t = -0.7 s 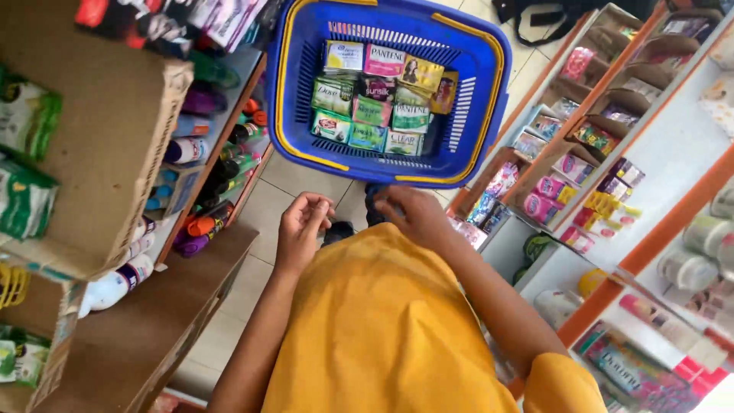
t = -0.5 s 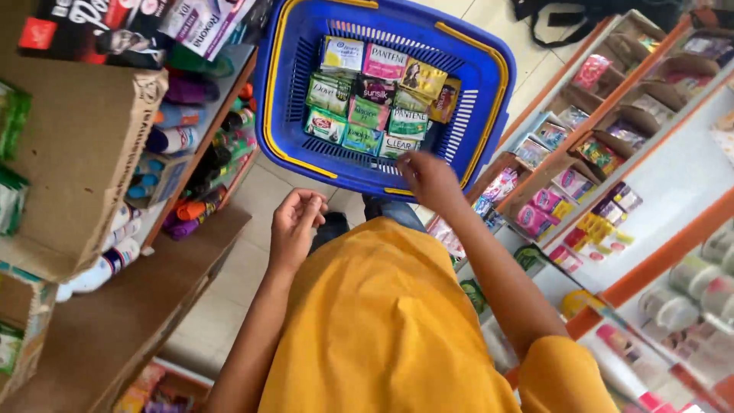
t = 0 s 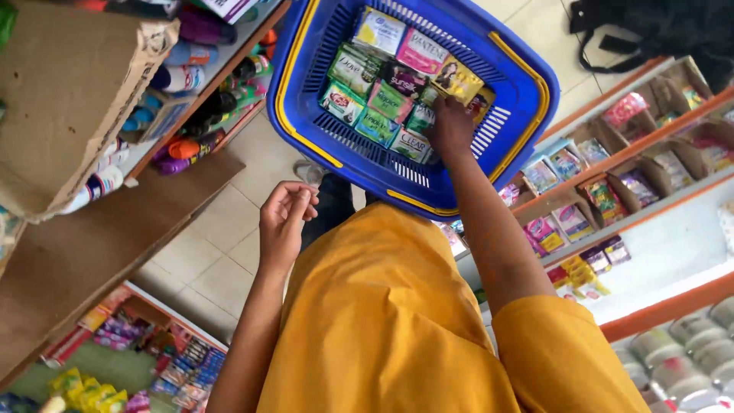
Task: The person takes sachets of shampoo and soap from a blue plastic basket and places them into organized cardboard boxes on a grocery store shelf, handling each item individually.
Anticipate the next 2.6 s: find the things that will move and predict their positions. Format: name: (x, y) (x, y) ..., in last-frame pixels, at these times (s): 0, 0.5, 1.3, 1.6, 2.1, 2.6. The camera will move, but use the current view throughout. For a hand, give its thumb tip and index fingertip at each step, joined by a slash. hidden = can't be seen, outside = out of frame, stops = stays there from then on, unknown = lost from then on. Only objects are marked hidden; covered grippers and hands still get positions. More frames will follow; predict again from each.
green and white Pantene sachet: (422, 117) (422, 112) (410, 193) (357, 164) (264, 185) (130, 281)
left hand: (305, 191)/(313, 191) (303, 196)/(311, 196) (391, 192)/(386, 167) (339, 173)/(336, 153) (249, 196)/(250, 172) (117, 298)/(97, 257)
right hand: (428, 133)/(438, 108) (430, 127)/(438, 108) (424, 173)/(421, 163) (425, 148)/(421, 126) (314, 193)/(313, 171) (170, 280)/(163, 268)

